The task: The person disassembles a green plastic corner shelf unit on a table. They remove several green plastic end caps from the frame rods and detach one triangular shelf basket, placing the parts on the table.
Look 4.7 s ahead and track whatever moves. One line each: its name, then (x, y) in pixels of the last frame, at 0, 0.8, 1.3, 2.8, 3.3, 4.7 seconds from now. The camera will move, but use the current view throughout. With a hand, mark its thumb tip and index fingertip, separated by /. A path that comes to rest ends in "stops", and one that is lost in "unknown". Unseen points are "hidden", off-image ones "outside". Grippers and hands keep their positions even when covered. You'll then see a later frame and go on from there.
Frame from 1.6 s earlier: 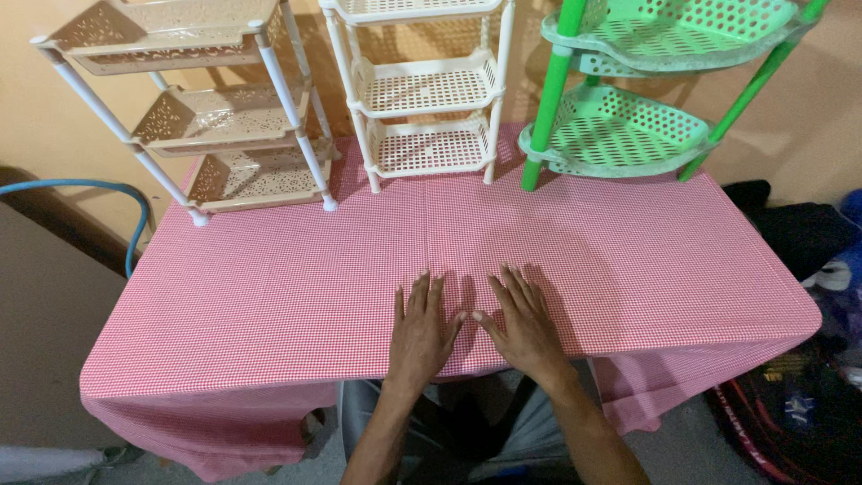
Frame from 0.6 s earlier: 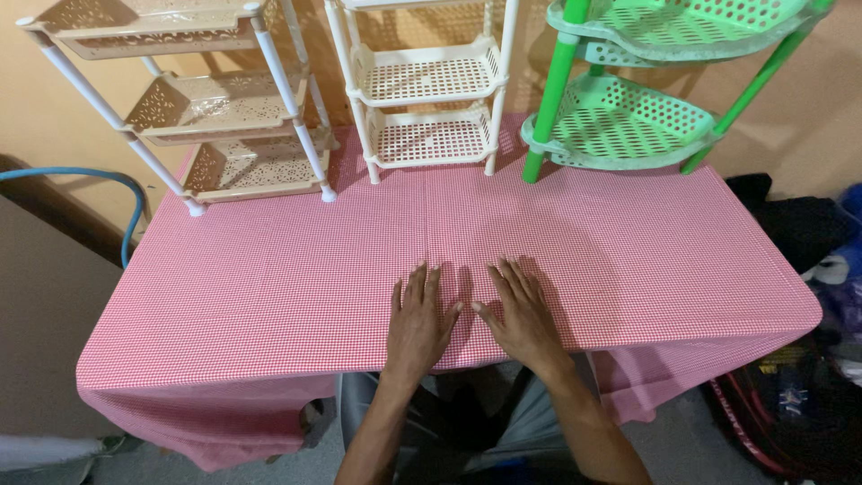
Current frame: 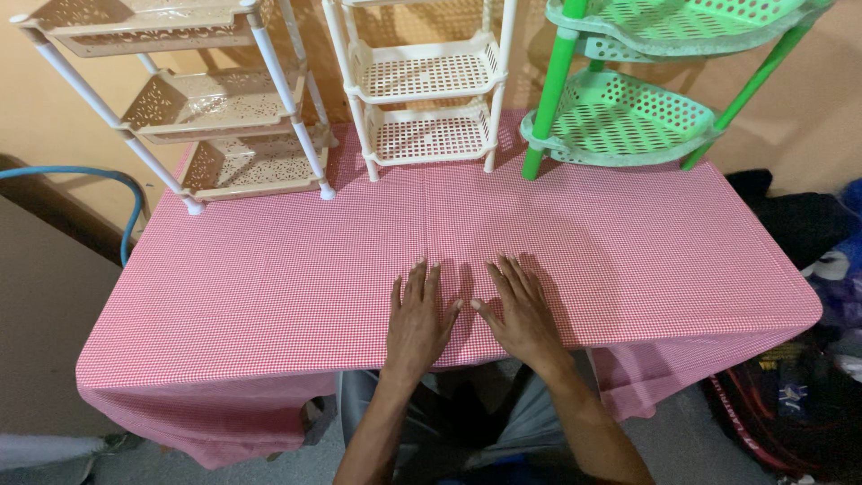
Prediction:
green plastic corner shelf unit: (663, 30) (663, 30) (663, 30) (666, 35) (690, 84) (600, 175)
left hand: (461, 302)/(432, 266) (507, 286)/(484, 232) (589, 263)/(584, 213) (593, 183)/(590, 162) (602, 233)/(597, 217) (512, 322)/(514, 296)
right hand: (473, 305)/(493, 263) (534, 274)/(558, 232) (626, 260)/(663, 221) (642, 177)/(647, 159) (649, 236)/(653, 206) (553, 323)/(553, 283)

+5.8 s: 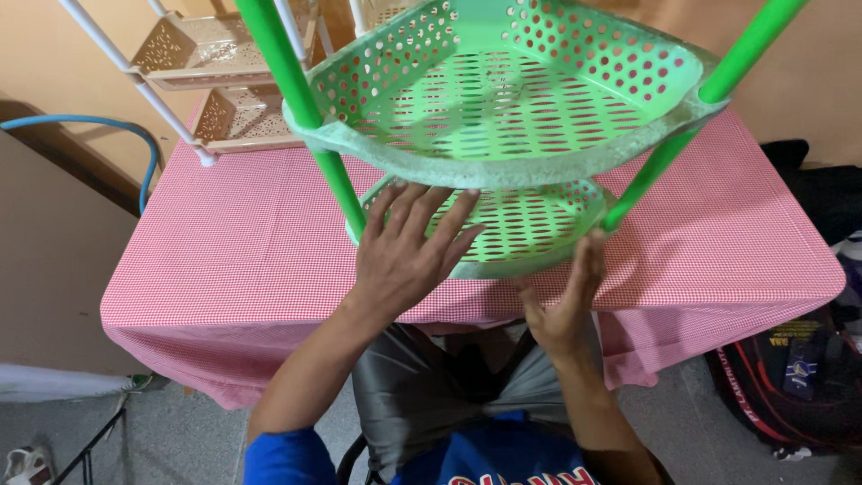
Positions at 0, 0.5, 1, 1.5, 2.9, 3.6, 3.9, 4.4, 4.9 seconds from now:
green plastic corner shelf unit: (501, 108) (501, 108) (476, 96) (329, 126) (328, 148) (338, 168) (349, 167) stops
left hand: (474, 230)/(467, 190) (492, 181)/(504, 132) (462, 185)/(452, 154) (361, 195)/(319, 195) (360, 210)/(341, 193) (363, 216)/(317, 183) (388, 234)/(320, 195) (488, 304)/(469, 249) (509, 304)/(526, 264)
right hand: (516, 280)/(586, 239) (490, 290)/(588, 258) (484, 267)/(575, 232) (506, 216)/(571, 172) (507, 189)/(532, 143) (508, 192)/(513, 131) (492, 211)/(511, 157) (491, 275)/(525, 228) (518, 296)/(543, 250)

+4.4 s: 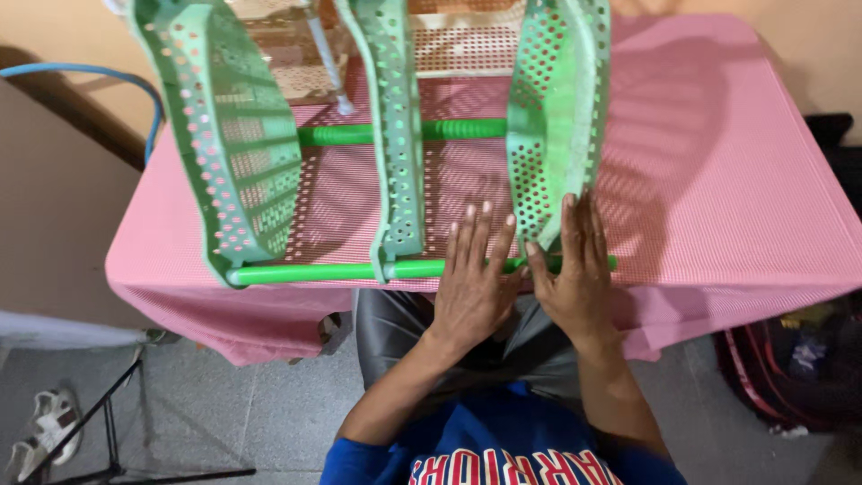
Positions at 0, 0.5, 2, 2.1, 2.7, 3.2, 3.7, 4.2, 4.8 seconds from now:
green plastic end cap: (603, 264) (603, 264) (595, 256) (596, 255) (602, 254) (607, 256) (617, 253) (548, 251) (482, 230)
left hand: (525, 274)/(510, 217) (543, 275)/(566, 234) (555, 274)/(551, 255) (556, 272)/(552, 254) (559, 268)/(553, 248) (565, 268)/(551, 249) (561, 273)/(563, 231) (503, 265)/(510, 229) (464, 250)/(451, 207)
right hand: (529, 245)/(570, 196) (553, 267)/(582, 220) (554, 272)/(583, 251) (556, 272)/(585, 251) (559, 277)/(590, 247) (566, 273)/(594, 244) (580, 267)/(611, 237) (516, 271)/(523, 233) (519, 243)/(524, 208)

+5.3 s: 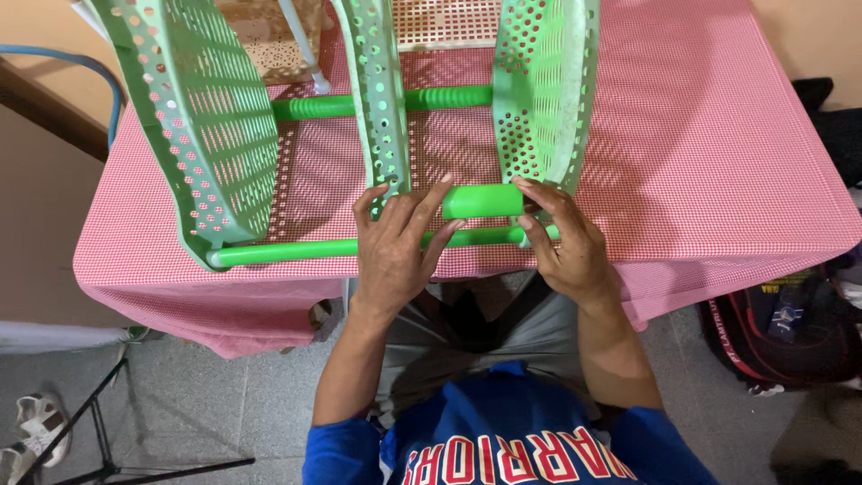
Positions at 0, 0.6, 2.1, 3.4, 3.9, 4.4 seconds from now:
green plastic end cap: (483, 201) (485, 206) (484, 212) (479, 196) (479, 218) (474, 221)
left hand: (461, 226)/(446, 176) (462, 216)/(449, 192) (468, 227)/(467, 195) (481, 238)/(466, 188) (482, 244)/(478, 191) (477, 240)/(466, 206)
right hand: (517, 218)/(521, 184) (518, 217)/(522, 186) (483, 229)/(489, 193) (487, 231)/(504, 183) (491, 230)/(506, 179) (505, 231)/(506, 192)

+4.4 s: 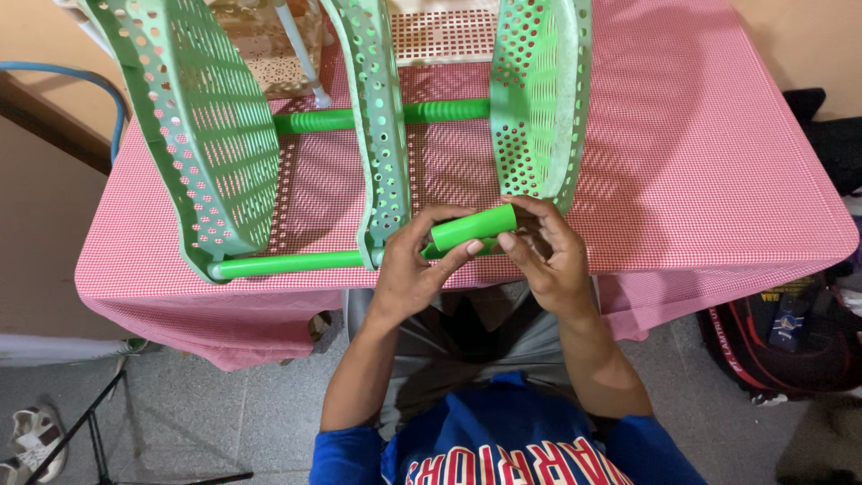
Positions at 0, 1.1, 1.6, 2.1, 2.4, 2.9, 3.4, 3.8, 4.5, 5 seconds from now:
green plastic end cap: (474, 228) (600, 199) (861, 207) outside (842, 198) (839, 205) (841, 206) (832, 209) (827, 202) (827, 202)
left hand: (477, 247)/(466, 214) (609, 215)/(591, 147) (856, 220)/outside outside/(857, 154) (850, 235)/(810, 178) (846, 249)/(813, 205) (844, 251)/(810, 203) (840, 251)/(809, 204) (857, 245)/(822, 192) (843, 252)/(817, 170)
right hand: (504, 238)/(505, 200) (591, 238)/(635, 202) (832, 235)/outside outside (825, 219)/outside (826, 229)/outside (826, 234)/outside (820, 234)/(861, 217) (846, 230)/outside (804, 208)/outside

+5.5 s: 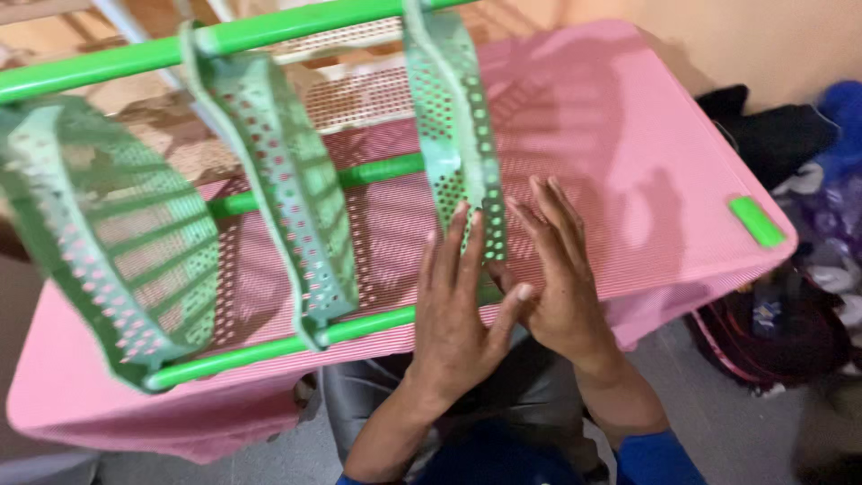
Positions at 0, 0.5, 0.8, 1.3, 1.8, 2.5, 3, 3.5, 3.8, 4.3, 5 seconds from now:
green plastic corner shelf unit: (283, 195) (283, 195) (283, 195) (283, 195) (283, 195) (266, 183) stops
left hand: (528, 290)/(474, 217) (409, 271)/(357, 211) (418, 219)/(364, 151) (422, 64)/(397, 7) (409, 1)/outside (416, 11)/outside (418, 7)/outside (417, 13)/outside (420, 10)/outside stops
right hand: (491, 265)/(512, 202) (424, 255)/(434, 186) (420, 216)/(432, 142) (437, 84)/(438, 7) (425, 13)/outside (430, 14)/outside (434, 16)/outside (446, 7)/outside (444, 6)/outside outside outside

